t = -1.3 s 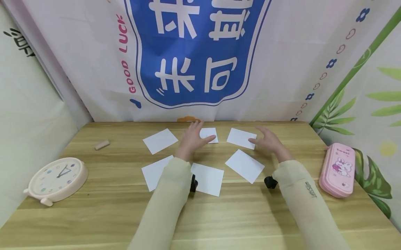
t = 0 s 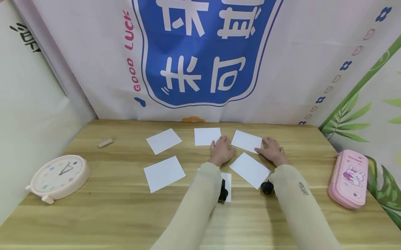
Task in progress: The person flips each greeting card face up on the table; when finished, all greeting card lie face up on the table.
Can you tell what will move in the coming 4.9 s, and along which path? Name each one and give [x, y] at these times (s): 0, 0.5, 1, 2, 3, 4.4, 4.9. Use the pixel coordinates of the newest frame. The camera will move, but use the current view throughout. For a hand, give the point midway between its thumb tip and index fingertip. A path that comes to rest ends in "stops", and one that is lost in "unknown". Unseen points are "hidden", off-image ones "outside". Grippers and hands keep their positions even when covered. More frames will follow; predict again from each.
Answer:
greeting card with plum blossoms: [247, 142] [246, 144] [246, 143] [242, 142] [237, 136] [240, 140] [248, 134]
right hand: [254, 143] [252, 144] [253, 144] [251, 137] [245, 135] [247, 144] [254, 140]

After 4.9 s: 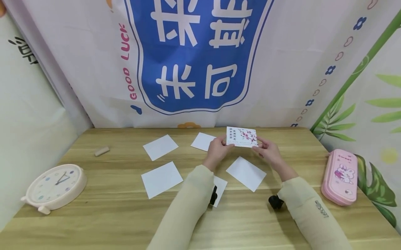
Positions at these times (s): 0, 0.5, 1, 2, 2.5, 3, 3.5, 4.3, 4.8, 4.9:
greeting card with plum blossoms: [242, 137] [245, 141] [246, 144] [244, 144] [242, 144] [246, 145] stops
left hand: [226, 144] [231, 146] [230, 150] [229, 148] [230, 140] [199, 133] [186, 138] [188, 146] stops
right hand: [249, 143] [251, 145] [251, 147] [251, 147] [242, 142] [219, 140] [213, 145] [212, 149] stops

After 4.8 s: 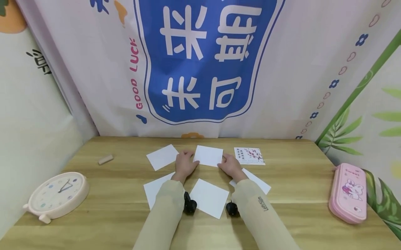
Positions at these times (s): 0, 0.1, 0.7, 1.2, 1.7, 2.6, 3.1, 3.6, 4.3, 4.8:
right hand: [215, 158] [215, 159] [214, 161] [213, 162] [213, 158] [218, 149] [217, 153] [216, 155] stops

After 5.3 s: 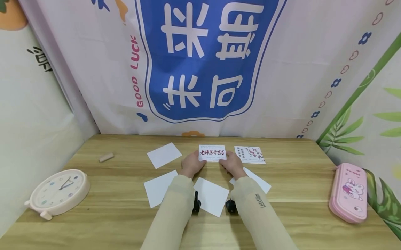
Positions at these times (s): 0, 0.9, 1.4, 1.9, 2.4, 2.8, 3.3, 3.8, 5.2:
left hand: [198, 156] [173, 140] [146, 151] [147, 159] [145, 162] [144, 161] [148, 161] [141, 161] [151, 152]
right hand: [217, 156] [206, 136] [182, 145] [175, 157] [176, 165] [171, 162] [170, 163] [171, 162] [180, 151]

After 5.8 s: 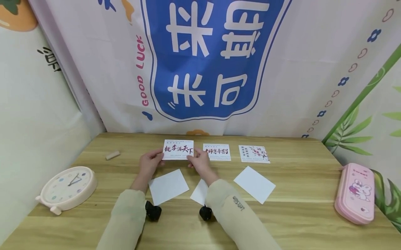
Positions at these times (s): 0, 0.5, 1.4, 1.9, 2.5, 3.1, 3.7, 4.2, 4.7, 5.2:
left hand: [158, 153] [162, 156] [164, 156] [160, 154] [171, 145] [202, 160] [231, 173] [229, 184] stops
right hand: [185, 152] [185, 155] [185, 160] [184, 154] [199, 149] [242, 164] [262, 178] [258, 187] [262, 184] [263, 183]

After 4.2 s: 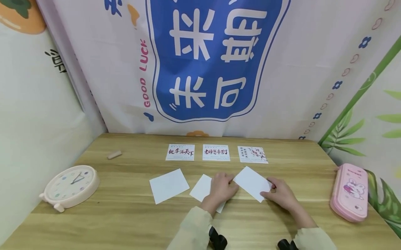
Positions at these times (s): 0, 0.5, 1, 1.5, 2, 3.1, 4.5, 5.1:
greeting card with sunflowers: [253, 184] [253, 183] [253, 185] [255, 187] [257, 190] [251, 176] [259, 177] [260, 177]
left hand: [229, 183] [230, 184] [231, 184] [233, 187] [235, 186] [228, 174] [243, 184] [244, 183]
right hand: [257, 186] [261, 184] [261, 182] [261, 184] [263, 183] [260, 176] [264, 181] [265, 180]

